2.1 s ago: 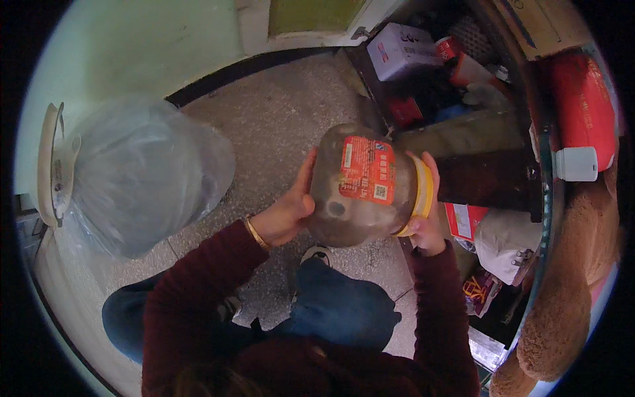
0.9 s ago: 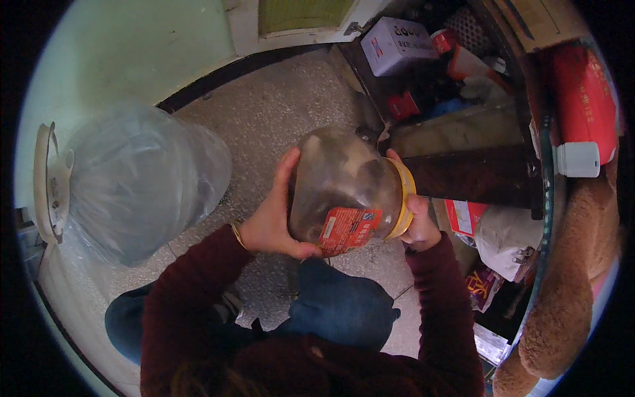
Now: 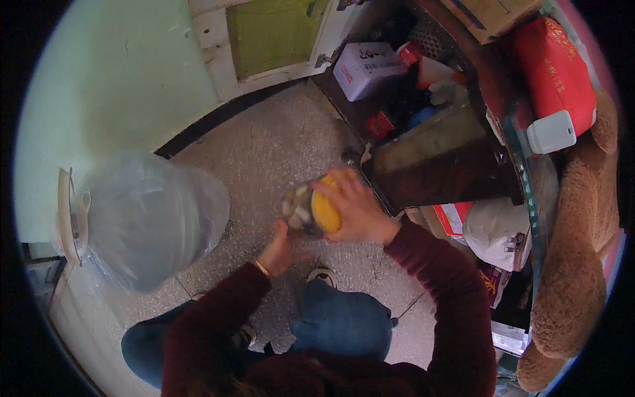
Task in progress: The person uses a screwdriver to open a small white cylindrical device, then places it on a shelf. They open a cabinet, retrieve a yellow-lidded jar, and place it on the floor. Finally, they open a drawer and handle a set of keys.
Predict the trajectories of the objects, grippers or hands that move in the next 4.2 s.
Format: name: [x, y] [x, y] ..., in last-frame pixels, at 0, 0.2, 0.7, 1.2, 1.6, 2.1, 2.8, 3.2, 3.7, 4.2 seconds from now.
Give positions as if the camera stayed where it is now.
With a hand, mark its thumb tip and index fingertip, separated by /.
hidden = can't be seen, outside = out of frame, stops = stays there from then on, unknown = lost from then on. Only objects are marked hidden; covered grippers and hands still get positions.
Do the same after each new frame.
clear jar with yellow lid: [312, 207] [317, 214] [382, 52] [374, 42] [381, 31] hidden hidden hidden hidden hidden
white cabinet door with green panel: [273, 38] [273, 38] [273, 38] [273, 38] [275, 32] [373, 71] [373, 71] [373, 71] hidden hidden
small white cylindrical device: [551, 132] [551, 132] [551, 132] [551, 132] [551, 132] [551, 132] [466, 237] hidden hidden hidden
left hand: [291, 224]/[297, 212] [291, 218]/[307, 219] [347, 65]/[359, 64] [369, 69]/[357, 59] outside [336, 326]/[327, 276] unknown
right hand: [332, 235]/[316, 185] [327, 239]/[295, 201] [365, 71]/[349, 37] [371, 57]/[399, 32] [346, 88]/[367, 56] [551, 146]/[579, 126] [476, 259]/[474, 203] unknown

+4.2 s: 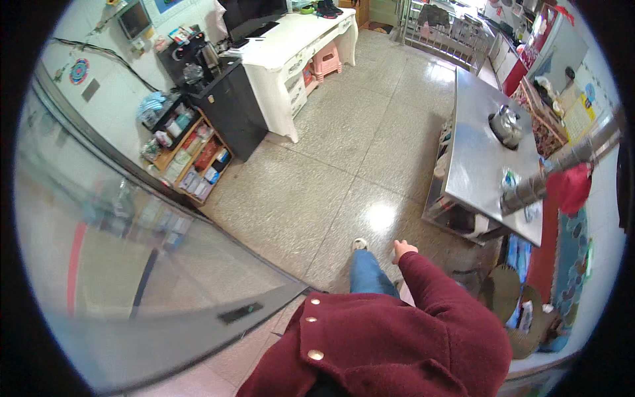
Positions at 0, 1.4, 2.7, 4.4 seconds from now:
small white cylindrical device: [396, 253] [294, 52] [292, 52] hidden
wooden desk drawer with white front: [295, 66] hidden [319, 72] [317, 70]
left hand: [309, 279]/[307, 276] [306, 75]/[297, 71] [345, 74]/[343, 73] [310, 73]/[307, 70]
right hand: [392, 262]/[395, 245] [293, 43]/[287, 35] [343, 72]/[337, 71] [321, 68]/[316, 69]

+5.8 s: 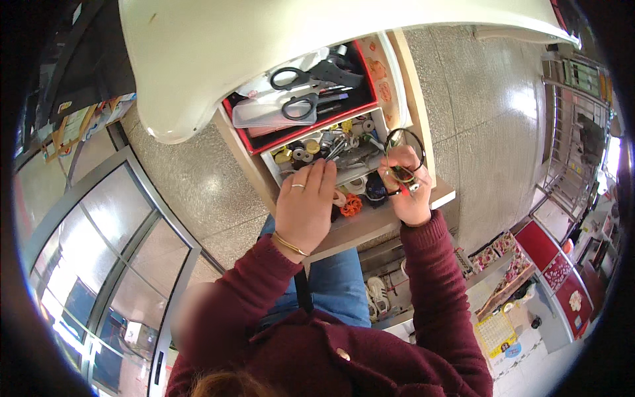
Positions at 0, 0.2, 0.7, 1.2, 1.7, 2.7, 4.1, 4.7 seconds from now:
bunch of keys with black rings: [404, 166] [412, 164] [413, 163] [413, 165] [411, 165] [321, 171] stops
gray tray of small hardware: [327, 151] [326, 151] [334, 138] hidden hidden hidden hidden hidden
long beige comb: hidden hidden hidden [344, 145] [344, 145] [327, 137] hidden hidden
red organizer box: [300, 99] [300, 99] [307, 93] [302, 95] [301, 94] [300, 95] [303, 100] [329, 151]
scissors in translucent sheath: [280, 110] [280, 110] [280, 110] [280, 110] [280, 110] [292, 115] stops
left hand: [327, 194]/[330, 164] [319, 183]/[327, 155] [309, 146]/[334, 105] [312, 148]/[332, 101] [308, 156]/[334, 107] [268, 145]/[278, 126] [296, 171]/[293, 153] [293, 147]/[280, 121]
right hand: [382, 170]/[385, 165] [391, 162]/[394, 162] [395, 160]/[398, 160] [395, 161]/[398, 160] [395, 160]/[396, 161] [374, 158]/[365, 142] [338, 127]/[333, 113] [357, 178]/[354, 167]

